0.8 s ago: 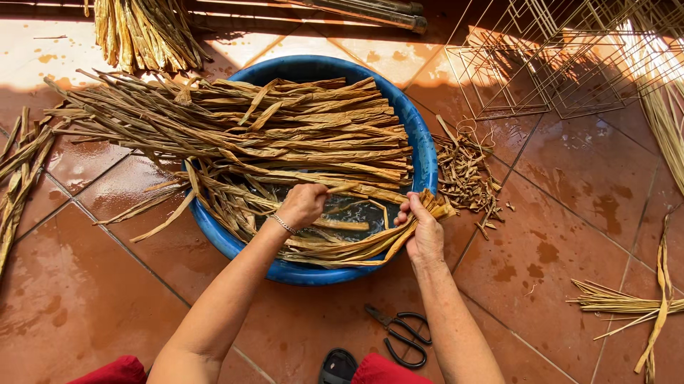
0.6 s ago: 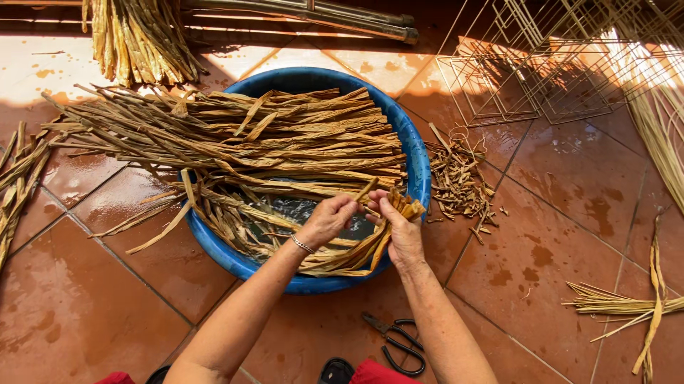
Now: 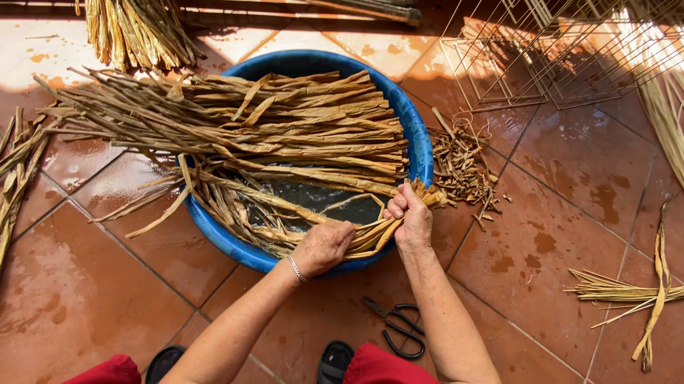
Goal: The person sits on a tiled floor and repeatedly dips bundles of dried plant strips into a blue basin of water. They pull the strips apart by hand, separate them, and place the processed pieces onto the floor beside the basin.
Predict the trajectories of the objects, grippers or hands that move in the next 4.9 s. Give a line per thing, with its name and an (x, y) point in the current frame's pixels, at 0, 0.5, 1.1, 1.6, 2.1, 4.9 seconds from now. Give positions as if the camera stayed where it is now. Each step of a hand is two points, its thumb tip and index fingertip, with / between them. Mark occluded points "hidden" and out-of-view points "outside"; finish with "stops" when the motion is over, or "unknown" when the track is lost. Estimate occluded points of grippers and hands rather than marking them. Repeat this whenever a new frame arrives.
long bundle of wet tan plant strips: (321, 237) (323, 248) (331, 247) (304, 249) (301, 240) (244, 217)
left hand: (351, 235)/(345, 236) (321, 202)/(327, 195) (333, 195)/(333, 196) (373, 207)/(372, 204) (366, 234)/(355, 235) unknown
right hand: (408, 184)/(402, 190) (401, 192)/(398, 211) (390, 195)/(392, 194) (379, 194)/(373, 193) (420, 174)/(414, 184) (303, 138)/(310, 154)

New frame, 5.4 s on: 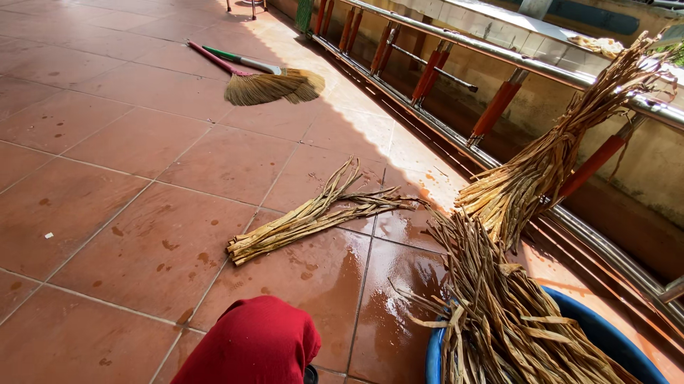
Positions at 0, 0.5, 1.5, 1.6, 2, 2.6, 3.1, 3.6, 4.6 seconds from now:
long bundle of wet tan plant strips: (456, 363) (470, 367) outside outside outside outside outside outside outside
right hand: (555, 340)/(553, 359) (638, 321)/(633, 342) outside outside outside outside outside outside outside

